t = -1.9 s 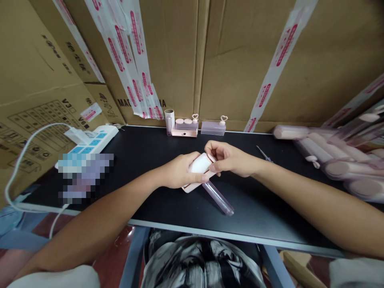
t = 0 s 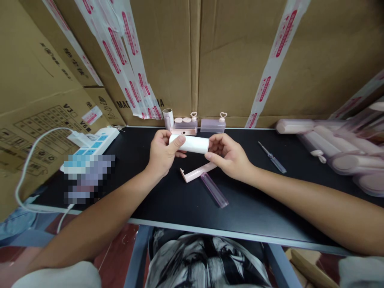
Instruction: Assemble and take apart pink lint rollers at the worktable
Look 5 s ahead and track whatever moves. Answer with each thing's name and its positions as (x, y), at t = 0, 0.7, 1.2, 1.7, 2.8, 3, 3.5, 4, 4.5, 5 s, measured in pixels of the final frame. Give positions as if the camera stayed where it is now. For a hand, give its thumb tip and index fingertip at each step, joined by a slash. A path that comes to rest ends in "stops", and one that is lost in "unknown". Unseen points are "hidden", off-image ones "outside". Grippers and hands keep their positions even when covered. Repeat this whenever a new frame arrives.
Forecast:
white lint roll: (190, 143) (191, 144) (190, 146) (194, 152) (189, 167) (188, 163) (189, 162) (193, 160) (196, 142) (234, 122)
round pink end cap: (208, 146) (212, 144) (211, 143) (205, 119) stops
round pink end cap: hidden hidden hidden hidden (175, 142) (200, 112) (213, 121) stops
left hand: (187, 136)/(170, 137) (188, 136)/(173, 141) (188, 134)/(173, 141) (191, 142)/(176, 144) (194, 157)/(188, 136) (193, 152)/(186, 136) (193, 149)/(186, 136) (192, 143)/(186, 141) (181, 130)/(190, 143) (192, 143)/(192, 153)
right hand: (205, 156)/(209, 146) (206, 153)/(216, 144) (207, 152)/(212, 142) (206, 121)/(205, 119) (178, 140)/(180, 143) (200, 116)/(205, 117) (215, 123)/(218, 125) (216, 121)/(216, 123) (193, 151)/(195, 131) (230, 119)/(238, 108)

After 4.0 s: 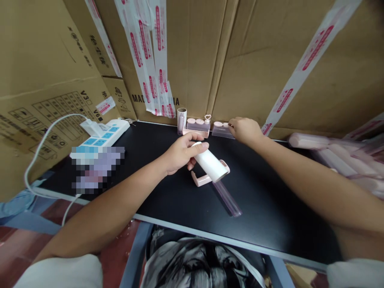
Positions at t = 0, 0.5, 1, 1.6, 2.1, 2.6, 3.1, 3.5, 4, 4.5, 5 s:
white lint roll: (209, 162) (215, 145) (248, 129) stops
pink roller frame: (209, 178) (209, 178) (209, 178) (217, 173) (218, 153) (215, 163) (217, 179) (229, 184) (232, 183) (234, 185) (231, 187)
translucent purple handle: (227, 198) (227, 198) (227, 198) (228, 198) (235, 165) (235, 168) hidden hidden hidden hidden (212, 178)
small screwdriver: (294, 171) (294, 171) (294, 171) (294, 171) (287, 170) (275, 163) (275, 183) (258, 189) (259, 184) (261, 185) (265, 188)
left hand: (212, 146)/(203, 143) (202, 131)/(206, 145) (210, 145)/(206, 155) (216, 184)/(207, 180) (220, 172)/(207, 152) (215, 164)/(213, 158) (215, 154)/(217, 166) (229, 163)/(219, 176) (230, 161)/(217, 178) (229, 175)/(225, 178) (219, 197)/(228, 165)
right hand: (230, 126)/(229, 127) (216, 154)/(219, 134) (245, 125)/(253, 115) (244, 142)/(245, 138) (273, 161)/(269, 156) (259, 161)/(252, 159) (251, 185)/(238, 181) (239, 190)/(226, 187) (242, 186)/(230, 179) (243, 185)/(232, 180) (242, 186)/(233, 183)

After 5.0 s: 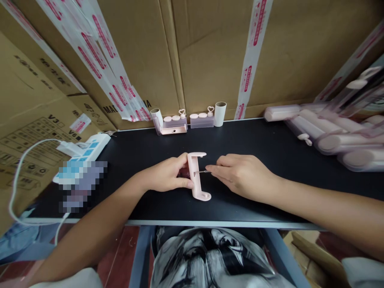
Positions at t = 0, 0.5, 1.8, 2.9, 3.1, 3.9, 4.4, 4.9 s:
pink roller frame: (196, 176) (200, 169) (201, 176) (201, 181) (201, 184) (201, 170) (204, 165) (198, 161)
translucent purple handle: (184, 171) (188, 170) (188, 175) (188, 178) (189, 180) (190, 173) (186, 166) (184, 155)
small screwdriver: (210, 171) (213, 168) (217, 172) (214, 177) (215, 179) (213, 172) (213, 166) (217, 162)
left hand: (195, 187)/(202, 156) (201, 180)/(198, 177) (202, 191)/(195, 185) (201, 197)/(199, 189) (202, 200)/(200, 192) (202, 182)/(201, 181) (199, 176)/(195, 164) (188, 162)/(189, 154)
right hand: (216, 172)/(209, 171) (216, 173)/(211, 172) (217, 175)/(207, 176) (217, 180)/(210, 184) (217, 182)/(212, 186) (220, 177)/(213, 178) (217, 169)/(204, 166) (220, 165)/(207, 161)

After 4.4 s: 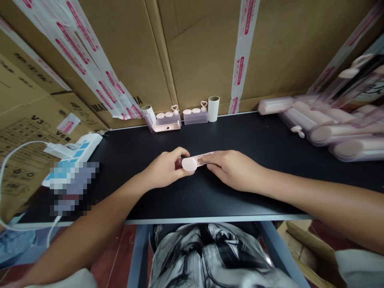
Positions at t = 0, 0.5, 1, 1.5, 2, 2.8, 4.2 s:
pink roller frame: (196, 162) (188, 158) (188, 158) (188, 158) (188, 158) (182, 145) (200, 122)
translucent purple handle: (178, 163) (175, 153) (164, 143) (178, 150) (215, 112) stops
small screwdriver: (206, 162) (210, 158) (228, 146) (225, 149) stops
left hand: (192, 173)/(188, 161) (181, 160)/(182, 152) (175, 148)/(175, 140) (179, 152)/(168, 143) (182, 152)/(178, 141) (198, 167)/(189, 164) (198, 125)/(196, 124)
right hand: (210, 166)/(198, 162) (213, 161)/(201, 158) (230, 145)/(227, 148) (203, 156)/(198, 137) (214, 118)/(214, 109) (214, 124)/(216, 119) (216, 124)/(220, 118)

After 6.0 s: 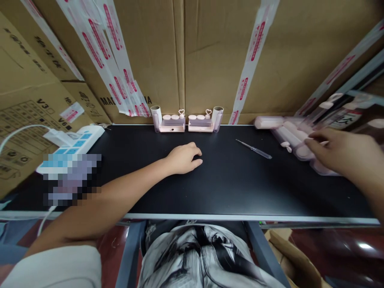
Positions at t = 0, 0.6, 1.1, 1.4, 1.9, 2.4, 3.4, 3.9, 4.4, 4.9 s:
translucent purple roller cover: hidden hidden hidden hidden (197, 144) (190, 135) (174, 136) (168, 134) stops
white lint roll: hidden hidden hidden hidden (197, 145) (189, 135) (201, 143) (188, 145) (182, 138) (181, 133)
pink roller frame: hidden hidden hidden hidden (206, 136) (200, 133) (212, 142) (200, 148) (194, 136) (190, 136)
translucent purple handle: hidden hidden hidden hidden (230, 134) (222, 140) (236, 134) (221, 142) (210, 152) (209, 148)
pink heart-shaped handle plug: hidden hidden hidden hidden (256, 123) (238, 143) (254, 130) (238, 142) (231, 159) (229, 153)
left hand: (201, 161)/(201, 156) (200, 163)/(201, 157) (200, 163)/(201, 157) (200, 163)/(201, 157) (204, 157)/(196, 132) (192, 151)/(192, 122) (177, 141)/(177, 131) (193, 158)/(197, 135) (193, 152)/(188, 133) (198, 144)/(188, 132)
right hand: (300, 145)/(305, 146) (287, 143)/(289, 142) unknown

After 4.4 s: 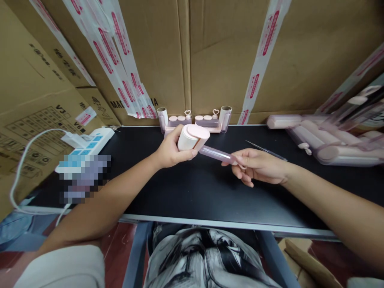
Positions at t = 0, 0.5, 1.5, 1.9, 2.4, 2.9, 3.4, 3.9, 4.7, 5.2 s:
white lint roll: (187, 140) (186, 135) (141, 111) (155, 122) (163, 126) (204, 158) (204, 161) (195, 143) (201, 141) (201, 143)
pink roller frame: (199, 138) (195, 138) (151, 109) (162, 122) (169, 126) (201, 174) (202, 175) (204, 168) (201, 166) (201, 166)
translucent purple handle: (217, 154) (215, 150) (166, 93) (177, 116) (186, 126) (219, 192) (212, 198) (215, 189) (214, 185) (214, 185)
pink heart-shaped handle plug: (239, 163) (237, 156) (210, 144) (184, 126) stops
left hand: (198, 154)/(193, 134) (203, 146)/(193, 133) (154, 103)/(155, 108) (164, 117)/(166, 121) (176, 126)/(173, 123) (212, 176)/(205, 161) (207, 174)/(208, 163) (201, 153)/(199, 139) (197, 146)/(184, 132) (195, 147)/(182, 133)
right hand: (234, 158)/(229, 167) (229, 159)/(229, 163) (207, 145)/(213, 146) (184, 129)/(188, 131) (196, 136)/(196, 126) (213, 164)/(214, 152) (217, 168)/(217, 158) (215, 159)/(215, 153) (217, 151)/(213, 137) (217, 153)/(215, 141)

